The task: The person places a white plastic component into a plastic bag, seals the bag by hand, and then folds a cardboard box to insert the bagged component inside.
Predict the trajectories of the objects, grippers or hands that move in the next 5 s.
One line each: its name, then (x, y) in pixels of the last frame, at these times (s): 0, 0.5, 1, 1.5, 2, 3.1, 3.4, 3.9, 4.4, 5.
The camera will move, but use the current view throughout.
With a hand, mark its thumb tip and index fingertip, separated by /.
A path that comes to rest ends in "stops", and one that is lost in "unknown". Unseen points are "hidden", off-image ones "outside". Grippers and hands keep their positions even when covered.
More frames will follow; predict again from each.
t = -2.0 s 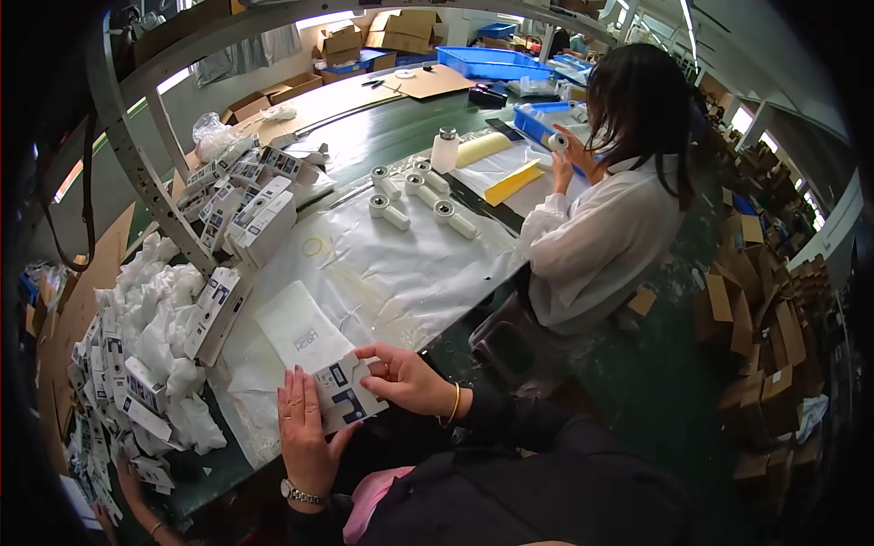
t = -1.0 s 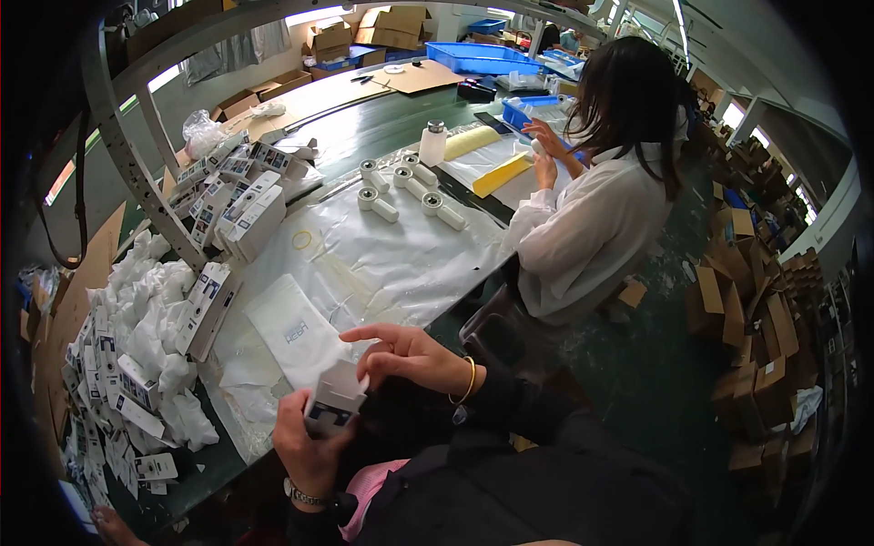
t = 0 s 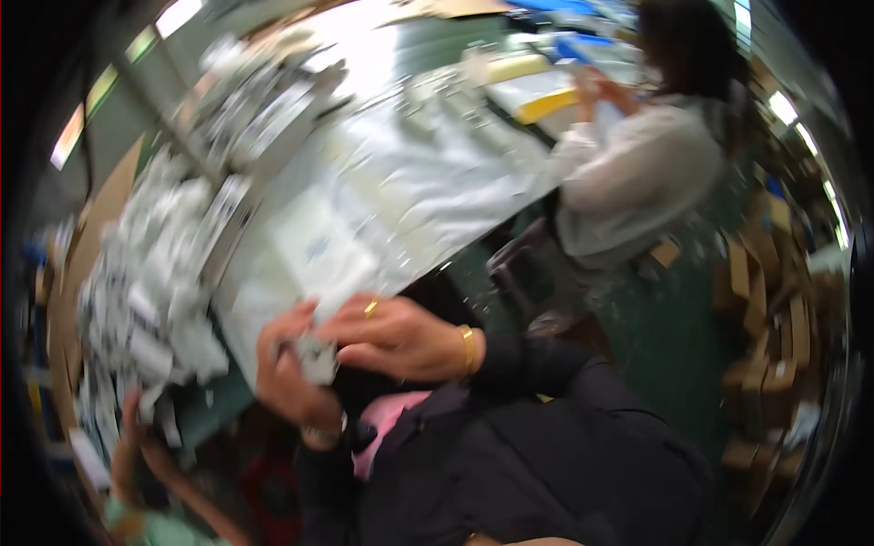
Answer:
white and blue cardboard product box: (315, 359) (349, 335) (348, 331) (340, 325) (353, 347) (379, 363) (379, 366) (381, 360) (370, 351) (361, 310)
left hand: (287, 350)/(303, 322) (337, 335)/(326, 303) (374, 341)/(337, 313) (367, 327)/(306, 302) (357, 342)/(328, 315) (377, 372)/(365, 342) (377, 373)/(366, 343) (376, 369)/(370, 338) (382, 357)/(361, 327) (321, 350)/(317, 350)
right hand: (347, 364)/(324, 336) (343, 325)/(352, 324) (355, 315)/(361, 312) (356, 347)/(336, 313) (374, 351)/(361, 333) (397, 367)/(389, 361) (397, 367)/(394, 365) (395, 359)/(386, 353) (385, 358)/(371, 328) (398, 310)/(390, 270)

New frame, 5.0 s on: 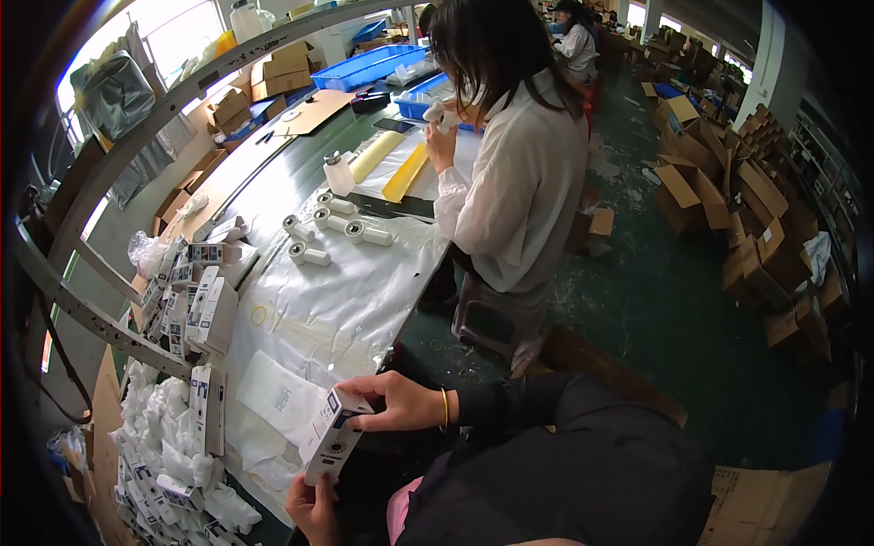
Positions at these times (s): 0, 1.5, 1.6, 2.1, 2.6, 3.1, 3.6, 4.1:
white and blue cardboard product box: hidden hidden hidden (202, 392) (202, 397) (323, 443) (364, 464) (375, 466)
left hand: (322, 476)/(320, 478) (176, 498)/(163, 500) (189, 500)/(177, 499) (209, 417)/(197, 407) (201, 427)/(193, 415) (341, 476)/(318, 456) (386, 479)/(329, 447) (393, 481)/(343, 446)
right hand: (351, 424)/(332, 395) (394, 427)/(385, 425) (390, 427)/(382, 423) (393, 431)/(385, 428) (382, 429)/(374, 424) (337, 433)/(316, 408) (365, 440)/(343, 437) (376, 446)/(358, 441)

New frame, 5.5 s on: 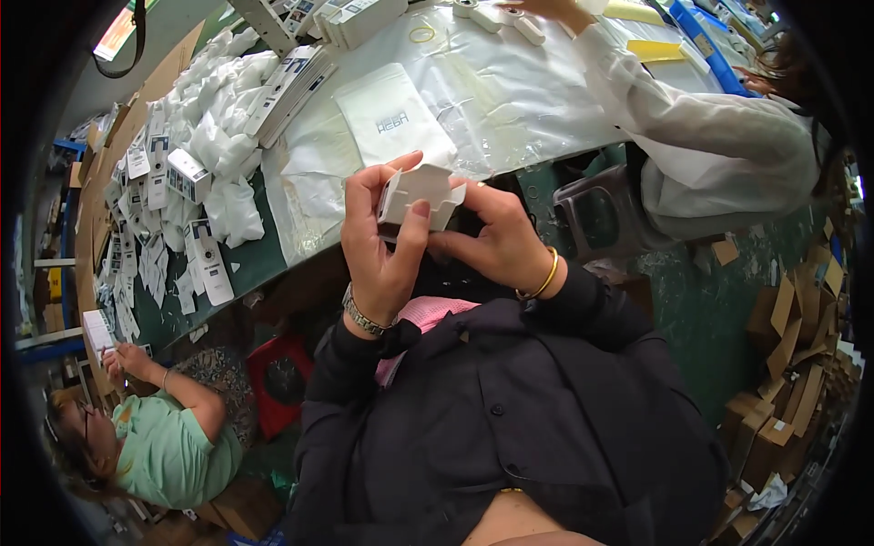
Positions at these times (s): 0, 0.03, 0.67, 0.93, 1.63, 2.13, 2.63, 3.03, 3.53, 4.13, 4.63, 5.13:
white and blue cardboard product box: (418, 201) (417, 203) (401, 228) (390, 233) (443, 228) (422, 226) (420, 229) (436, 267) (445, 247) (447, 210) (244, 179) (146, 197)
left hand: (414, 208)/(402, 172) (413, 208)/(401, 174) (379, 218)/(394, 190) (354, 222)/(371, 189) (429, 248)/(410, 208) (427, 239)/(388, 200) (416, 228)/(379, 192) (420, 266)/(414, 228) (423, 257)/(417, 211) (389, 253)/(373, 223) (266, 236)/(269, 224) (165, 212)/(163, 211)
right hand: (426, 240)/(430, 197) (425, 244)/(427, 199) (409, 261)/(404, 209) (408, 262)/(398, 223) (427, 211)/(435, 207) (412, 245)/(410, 210) (427, 241)/(417, 211) (440, 275)/(419, 248) (438, 252)/(427, 220) (467, 217)/(466, 169) (484, 205)/(472, 188) (472, 220)/(461, 210)

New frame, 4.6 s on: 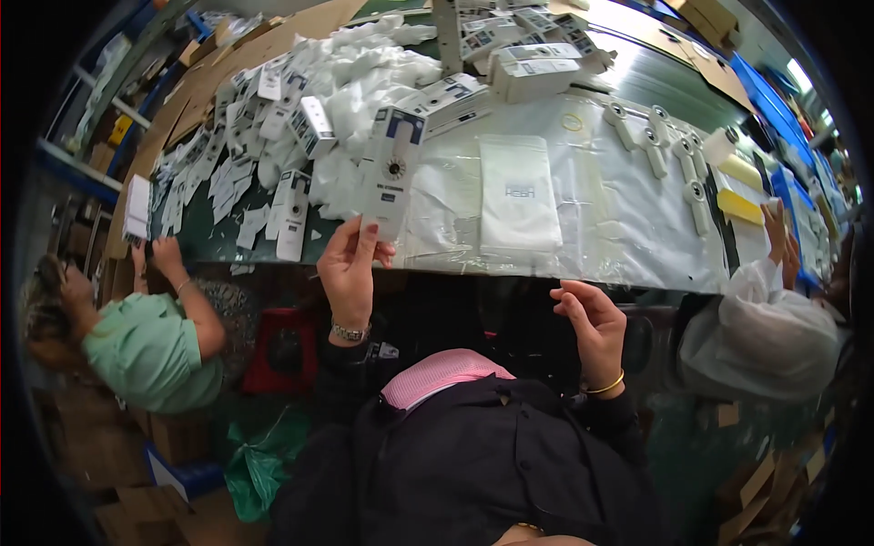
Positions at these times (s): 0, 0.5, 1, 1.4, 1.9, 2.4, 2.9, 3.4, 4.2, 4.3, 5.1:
white and blue cardboard product box: (392, 171) (271, 120) (297, 113) stops
white and blue cardboard product box: (440, 96) (440, 96) (440, 96) (440, 96) (438, 100) (541, 283) (529, 323) (528, 333) (524, 286) (534, 280) (495, 295)
left hand: (370, 226)/(375, 217) (276, 144)/(273, 142) (329, 162)/(321, 154) (411, 130)/(410, 109) (391, 120)/(395, 104) (475, 294)/(494, 276) (509, 344)/(524, 273) (511, 352)/(531, 296) (515, 301)/(514, 256) (519, 300)/(522, 252) (477, 273)/(504, 258)
right hand: (565, 297)/(561, 279) (548, 305)/(542, 292) (540, 306)/(533, 295) (538, 305)/(531, 295) (538, 304)/(528, 297) (563, 280)/(562, 255) (544, 319)/(538, 290) (533, 322)/(526, 302) (524, 309)/(529, 269) (524, 310)/(530, 272) (499, 324)/(502, 287)

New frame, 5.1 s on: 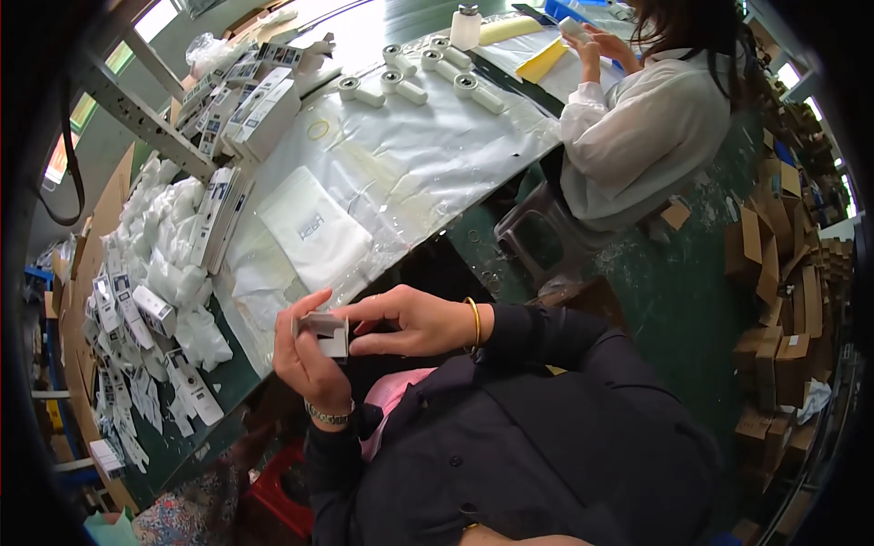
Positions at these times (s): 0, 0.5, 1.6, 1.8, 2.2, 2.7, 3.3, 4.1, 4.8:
white and blue cardboard product box: (324, 336) (354, 328) (355, 330) (348, 323) (342, 313) (365, 346) (368, 344) (369, 348) (361, 337)
left hand: (306, 328)/(318, 297) (341, 324)/(336, 287) (383, 328)/(345, 305) (378, 323)/(326, 302) (364, 316)/(319, 286) (371, 345)/(355, 307) (370, 347)/(358, 307) (362, 348)/(356, 309) (362, 342)/(343, 303)
right hand: (356, 351)/(336, 320) (352, 321)/(353, 316) (362, 320)/(357, 298) (358, 336)/(347, 311) (361, 325)/(350, 300) (382, 348)/(366, 333) (381, 346)/(367, 328) (381, 345)/(369, 331) (368, 333)/(359, 312)

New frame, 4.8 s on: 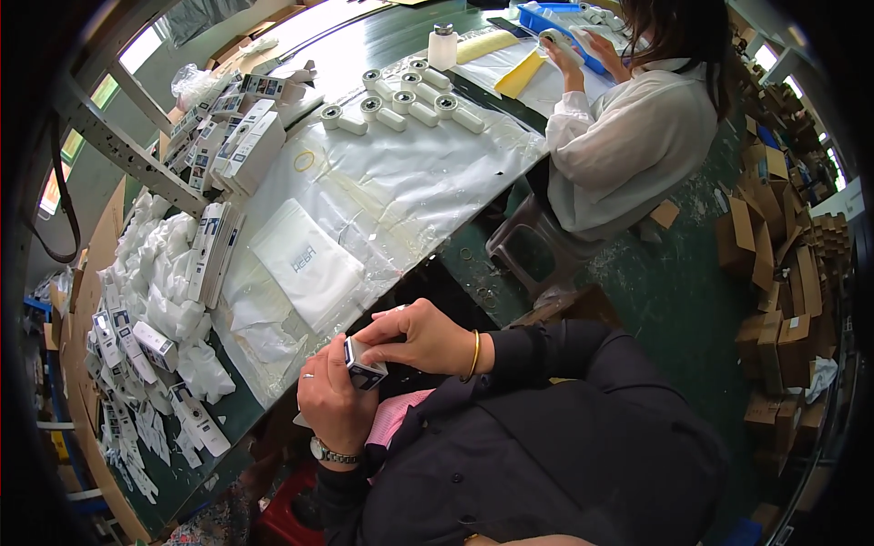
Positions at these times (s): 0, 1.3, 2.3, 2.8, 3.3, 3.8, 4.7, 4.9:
white and blue cardboard product box: (362, 364) (340, 332) (112, 344) (130, 355) stops
white and blue cardboard product box: hidden (206, 250) (206, 250) (206, 250) (218, 236) (306, 299) (335, 380) (340, 381)
left hand: (363, 369)/(342, 333) (328, 370)/(302, 350) (121, 362)/(122, 362) (206, 288)/(202, 283) (223, 271)/(216, 269) (279, 356)/(265, 325) (362, 403)/(306, 339) (368, 407)/(313, 344)
right hand: (368, 360)/(358, 341) (375, 321)/(363, 279) (392, 309)/(383, 306) (388, 309)/(379, 306) (391, 304)/(383, 302) (353, 257)/(342, 263) (353, 344)/(334, 332) (363, 348)/(340, 332)

